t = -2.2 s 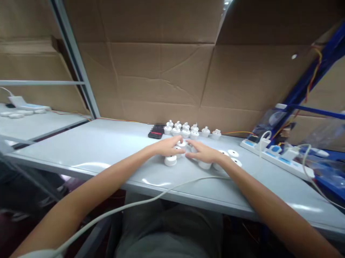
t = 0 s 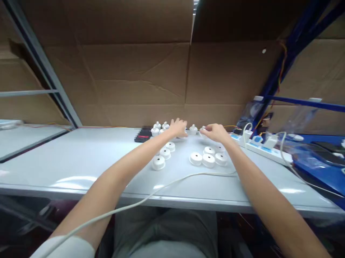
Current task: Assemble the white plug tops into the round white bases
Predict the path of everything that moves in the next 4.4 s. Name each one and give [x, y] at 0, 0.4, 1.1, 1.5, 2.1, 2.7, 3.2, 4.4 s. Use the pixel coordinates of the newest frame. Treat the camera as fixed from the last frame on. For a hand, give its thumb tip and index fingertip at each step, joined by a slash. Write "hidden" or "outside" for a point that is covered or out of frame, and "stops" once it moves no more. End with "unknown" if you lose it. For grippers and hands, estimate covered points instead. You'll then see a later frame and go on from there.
white plug top: [203, 131] [209, 133] [172, 131] [153, 139] [156, 143] [157, 143] [159, 144] hidden
round white base: hidden hidden [182, 130] [172, 137] [171, 141] [172, 141] [173, 142] hidden
white plug top: [194, 130] [194, 130] [194, 130] [194, 130] [194, 130] [194, 130] [194, 130] [193, 138]
left hand: [187, 136]/[187, 127] [206, 135]/[205, 129] [179, 137]/[174, 129] [169, 141]/[164, 137] [170, 149]/[165, 138] [172, 150]/[164, 138] [173, 149]/[165, 142] [167, 147]/[168, 147]
right hand: [201, 131]/[203, 133] [207, 134]/[210, 133] [182, 135]/[181, 125] [172, 145]/[173, 133] [170, 141]/[173, 141] [169, 135]/[171, 142] [168, 139]/[172, 139] [192, 135]/[191, 136]

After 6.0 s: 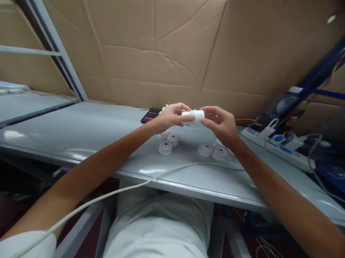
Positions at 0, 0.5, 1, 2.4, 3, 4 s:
white plug top: [188, 118] [186, 116] [184, 117] [187, 121] [187, 122] [203, 120]
left hand: [198, 119]/[191, 113] [191, 116]/[189, 117] [190, 114]/[189, 119] [196, 121]/[189, 121] [194, 128]/[190, 119] [184, 125]/[185, 124]
right hand: [199, 121]/[201, 113] [198, 127]/[200, 118] [196, 129]/[197, 119] [192, 125]/[194, 116] [197, 117]/[196, 122] [200, 112]/[203, 111]

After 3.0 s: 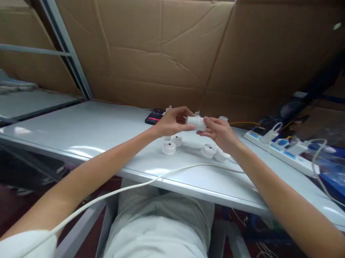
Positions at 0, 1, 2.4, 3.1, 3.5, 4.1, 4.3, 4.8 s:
white plug top: [191, 123] [206, 122] stops
round white base: [201, 123] [207, 117] stops
white plug top: hidden [183, 123] [190, 133] [193, 121] stops
round white base: [208, 150] [208, 150] [195, 130] [205, 122] [205, 122] [205, 123] stops
left hand: [198, 129]/[194, 120] [187, 126]/[188, 124] [189, 143]/[193, 126] [201, 123]/[200, 121] [202, 121]/[199, 122] [201, 122]/[199, 122] [198, 134]/[199, 120] [200, 130]/[199, 120]
right hand: [202, 118]/[200, 123] [203, 114]/[206, 113] [197, 137]/[192, 126] [202, 131]/[203, 117] [202, 132]/[204, 118] [199, 133]/[203, 119] [200, 129]/[202, 122] [201, 128]/[203, 121]

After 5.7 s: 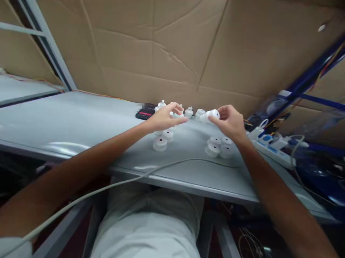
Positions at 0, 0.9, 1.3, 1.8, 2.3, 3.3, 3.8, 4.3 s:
white plug top: [207, 117] [215, 127] hidden hidden hidden hidden hidden hidden
round white base: [214, 115] [218, 123] stops
white plug top: hidden [179, 116] [179, 116] [186, 116] [187, 118] [186, 122] [181, 123] [189, 121]
round white base: [215, 141] [215, 141] [210, 139] [202, 125] [200, 118] [195, 122] [191, 124] [196, 123]
left hand: [188, 120]/[183, 113] [174, 122]/[172, 122] [177, 120]/[178, 118] [183, 123]/[187, 113] [194, 124]/[191, 118] [193, 121]/[187, 125] [190, 110]/[180, 126] [191, 116]/[188, 121]
right hand: [208, 117]/[215, 113] [212, 125]/[220, 126] [204, 137]/[207, 136] [200, 127]/[203, 125] [197, 128]/[200, 114] [192, 131]/[196, 121] [194, 130]/[190, 127] [194, 120]/[197, 123]

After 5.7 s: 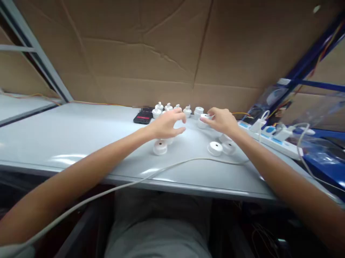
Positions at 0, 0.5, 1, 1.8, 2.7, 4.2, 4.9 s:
white plug top: [187, 112] [189, 111] [186, 120] [187, 123] [183, 126] [183, 127] [187, 132]
round white base: [215, 148] [213, 146] [206, 124] [197, 125] [195, 127] [195, 127] [200, 131]
left hand: [184, 127]/[185, 124] [188, 117]/[191, 109] [185, 125]/[185, 111] [192, 122]/[188, 121] [192, 125]/[184, 123] [192, 119]/[189, 126] [193, 140]/[195, 131]
right hand: [202, 118]/[207, 115] [207, 152]/[205, 145] [202, 128]/[200, 123] [192, 139]/[201, 124] [191, 138]/[195, 124] [196, 134]/[194, 131] [198, 119]/[197, 132]

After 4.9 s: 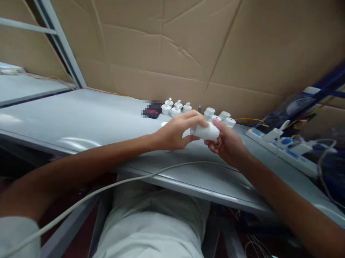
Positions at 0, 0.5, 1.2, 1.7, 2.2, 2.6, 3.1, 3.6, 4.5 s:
white plug top: [198, 130] [203, 128] [196, 113] [197, 113] [197, 113] [197, 113] [197, 113] hidden hidden
round white base: [212, 132] [212, 128] [198, 109] [199, 108] [199, 108] [199, 108] [199, 108] [199, 108] hidden
white plug top: [187, 108] [187, 108] [186, 109] [186, 109] [187, 111] [192, 130] [190, 129] [191, 124] [196, 122]
round white base: [237, 154] [237, 154] [237, 154] [237, 154] [235, 154] [210, 123] [197, 128] [202, 121] [211, 123]
left hand: [203, 140]/[206, 130] [199, 139]/[203, 136] [181, 111]/[182, 114] [186, 111]/[188, 106] [190, 114]/[192, 106] [192, 140]/[199, 124] [191, 140]/[194, 124] [195, 133]/[194, 120] [201, 130]/[202, 120]
right hand: [212, 118]/[207, 132] [208, 121]/[208, 122] [196, 109]/[200, 107] [218, 117]/[224, 119] [228, 156]/[230, 153] [209, 127]/[205, 120] [196, 132]/[190, 122] [204, 128]/[200, 113] [212, 115]/[210, 124]

